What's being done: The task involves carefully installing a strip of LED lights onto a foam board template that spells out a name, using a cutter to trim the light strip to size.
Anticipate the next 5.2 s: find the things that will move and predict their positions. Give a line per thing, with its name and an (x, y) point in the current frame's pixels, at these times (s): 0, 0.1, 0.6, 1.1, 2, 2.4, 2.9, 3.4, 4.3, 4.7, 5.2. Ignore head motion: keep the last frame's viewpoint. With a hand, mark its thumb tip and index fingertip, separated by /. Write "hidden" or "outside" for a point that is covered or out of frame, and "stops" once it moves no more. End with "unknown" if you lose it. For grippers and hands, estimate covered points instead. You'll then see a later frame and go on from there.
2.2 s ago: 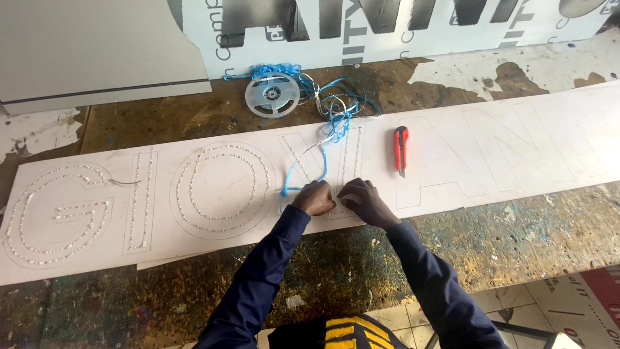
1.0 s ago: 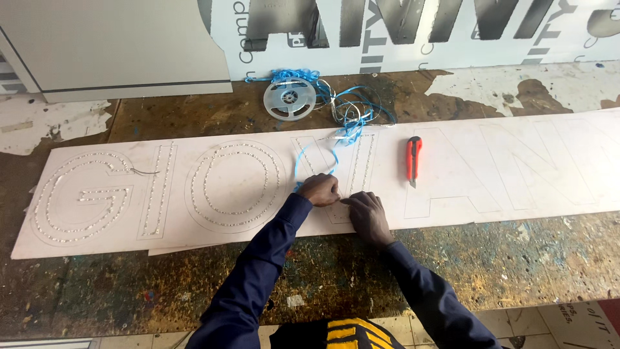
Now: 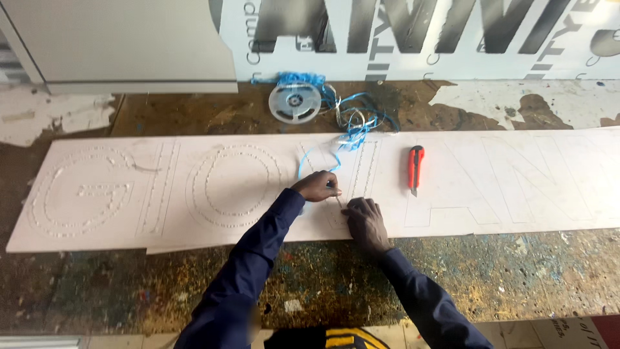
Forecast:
white LED strip with blue backing: (338, 162) (337, 160) (336, 141) (336, 153) (316, 145) (315, 147) (314, 145) (310, 143) (310, 142) (306, 118) (308, 121)
left hand: (338, 192)/(337, 191) (334, 179)/(334, 179) (322, 104)/(321, 76) (329, 187)/(331, 184) (311, 135)/(311, 132) (310, 138)/(310, 134) (311, 139)/(310, 135) (310, 141)/(308, 137) (311, 140)/(309, 136) (290, 73)/(291, 75) (301, 117)/(300, 114)
right hand: (350, 217)/(345, 215) (350, 217)/(344, 214) (350, 216)/(345, 213) (353, 218)/(347, 214) (348, 213)/(343, 210) (350, 218)/(338, 202) (351, 219)/(337, 204) (338, 186)/(325, 171) (340, 225)/(335, 210) (321, 162)/(325, 146) (306, 111)/(310, 116)

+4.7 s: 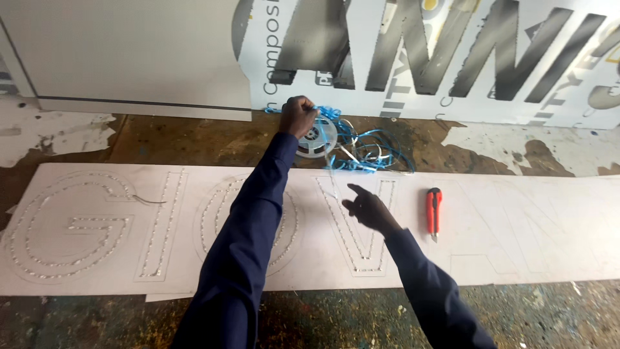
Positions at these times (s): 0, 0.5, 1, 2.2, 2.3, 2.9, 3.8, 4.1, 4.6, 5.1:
red utility knife: (433, 212) (433, 212) (433, 212) (433, 212) (433, 212) (433, 212) (433, 212) (433, 212) (428, 212) (404, 207)
white LED strip with blue backing: (328, 155) (329, 158) (330, 162) (329, 172) (329, 172) (329, 169) (331, 177) (329, 176) (328, 171) (326, 168)
left hand: (315, 109)/(316, 112) (322, 154)/(320, 149) (338, 174)/(336, 176) (325, 170)/(324, 170) (325, 171)/(324, 170) (327, 171)/(324, 169) (335, 184)/(321, 159) (334, 190)/(330, 175) (335, 188)/(330, 175) (323, 180)/(328, 164)
right hand: (344, 203)/(347, 185) (328, 148)/(332, 153) (333, 119)/(328, 117) (340, 198)/(329, 181) (338, 193)/(327, 180) (351, 223)/(338, 208) (352, 232)/(348, 217) (364, 227)/(362, 212) (435, 216)/(431, 199) (401, 216)/(404, 201)

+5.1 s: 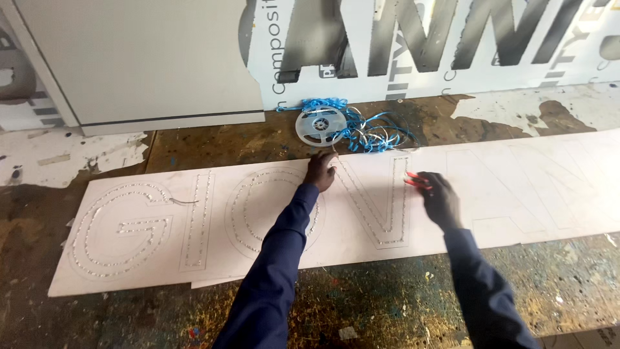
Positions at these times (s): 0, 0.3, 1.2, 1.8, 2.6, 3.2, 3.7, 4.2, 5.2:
red utility knife: (418, 181) (375, 189) (357, 177) (347, 181) (345, 182) (345, 183) (343, 182) (340, 181) (369, 172)
left hand: (336, 166)/(339, 151) (332, 157)/(343, 148) (333, 158)/(339, 149) (332, 160)/(335, 160) (332, 162)/(335, 162) (332, 162)/(334, 162) (332, 162)/(334, 162) (332, 162)/(333, 162) (331, 161)/(339, 147)
right hand: (415, 189)/(416, 174) (370, 196)/(374, 192) (355, 180)/(360, 179) (345, 191)/(348, 173) (344, 192)/(347, 175) (344, 193)/(347, 175) (341, 195)/(345, 174) (336, 195)/(341, 174) (364, 186)/(371, 167)

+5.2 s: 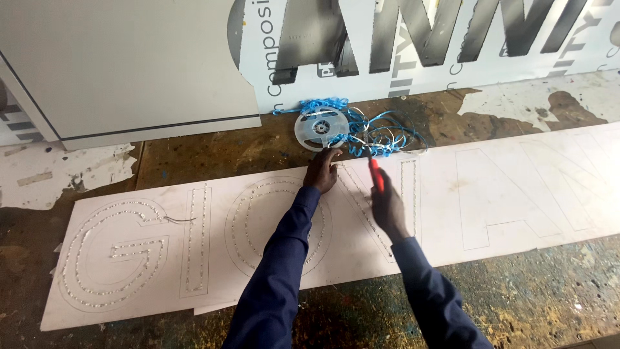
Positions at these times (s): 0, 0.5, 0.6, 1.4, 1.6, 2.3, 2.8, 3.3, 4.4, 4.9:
red utility knife: (376, 174) (403, 180) stops
white LED strip with blue backing: (343, 151) (349, 156) (351, 155) (360, 151) (360, 151) (353, 154) stops
left hand: (335, 163)/(343, 149) (342, 166)/(345, 151) (343, 162)/(345, 153) (347, 159)/(346, 155) (344, 153)/(343, 159) (340, 157)/(345, 161) (346, 166)/(344, 164) (346, 165)/(344, 159) (346, 170)/(345, 163) (344, 171)/(338, 156)
right hand: (372, 190)/(378, 170) (353, 182)/(352, 168) (353, 181)/(353, 167) (348, 168)/(354, 165) (349, 165)/(355, 165) (348, 167)/(349, 169) (349, 170)/(348, 169) (347, 172)/(351, 169) (351, 174)/(351, 174) (358, 174)/(358, 169)

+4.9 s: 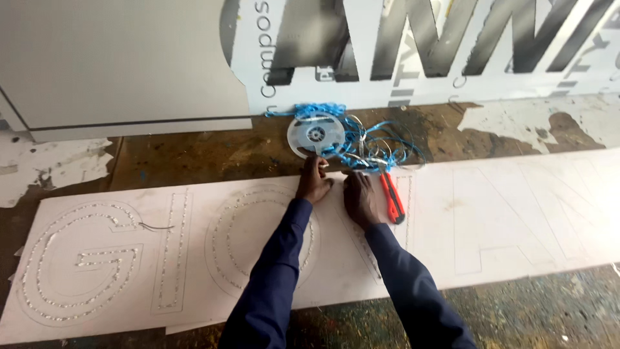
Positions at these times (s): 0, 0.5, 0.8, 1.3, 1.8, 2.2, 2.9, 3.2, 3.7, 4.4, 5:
red utility knife: (391, 197) (391, 197) (391, 197) (391, 197) (391, 197) (391, 187) (412, 210) (432, 229) (446, 239) (500, 216) outside
white LED strip with blue backing: (342, 167) (341, 167) (341, 168) (351, 165) (355, 157) (355, 158) (372, 180) (369, 187) (367, 173) (357, 151) (343, 141)
left hand: (330, 180)/(325, 164) (329, 177)/(327, 164) (327, 175)/(326, 164) (334, 179)/(337, 164) (344, 175)/(339, 162) (337, 177)/(335, 169) (377, 225)/(377, 214) (381, 239)/(375, 224) (392, 219)/(392, 192) (378, 204)/(382, 176) (391, 183)/(392, 184)
right hand: (344, 185)/(345, 180) (345, 187)/(340, 182) (346, 186)/(342, 180) (347, 194)/(338, 183) (351, 188)/(347, 181) (382, 202)/(385, 184) (405, 206)/(407, 198) (420, 214)/(422, 204) (414, 212)/(411, 200) (426, 192)/(432, 175) (444, 183)/(441, 169)

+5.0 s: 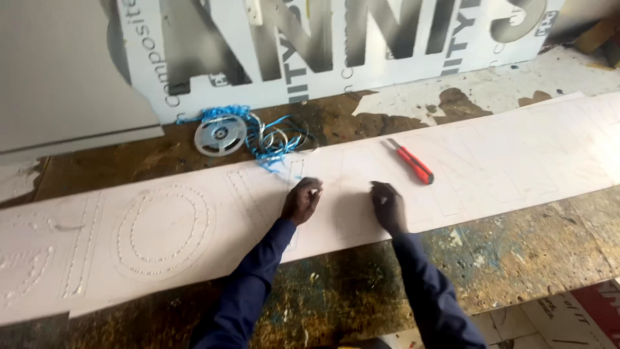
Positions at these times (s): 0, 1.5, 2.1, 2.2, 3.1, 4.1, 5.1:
red utility knife: (413, 163) (413, 163) (413, 163) (413, 163) (413, 163) (413, 163) (541, 217)
clear plastic LED reel: (220, 135) (333, 163) (486, 153) (511, 144) (343, 170) stops
white LED strip with blue backing: (278, 152) (350, 172) (515, 112) (541, 119) (436, 177) (451, 185) (415, 182)
left hand: (321, 190)/(323, 191) (337, 188)/(341, 174) (439, 186)/(455, 169) (452, 183)/(477, 164) (414, 247)/(416, 234) (464, 204)/(466, 206) (438, 255)/(441, 237)
right hand: (374, 194)/(371, 181) (357, 177)/(353, 177) (610, 77)/outside (608, 86)/outside (488, 201)/(485, 193) (546, 189)/(538, 186) (493, 216)/(488, 210)

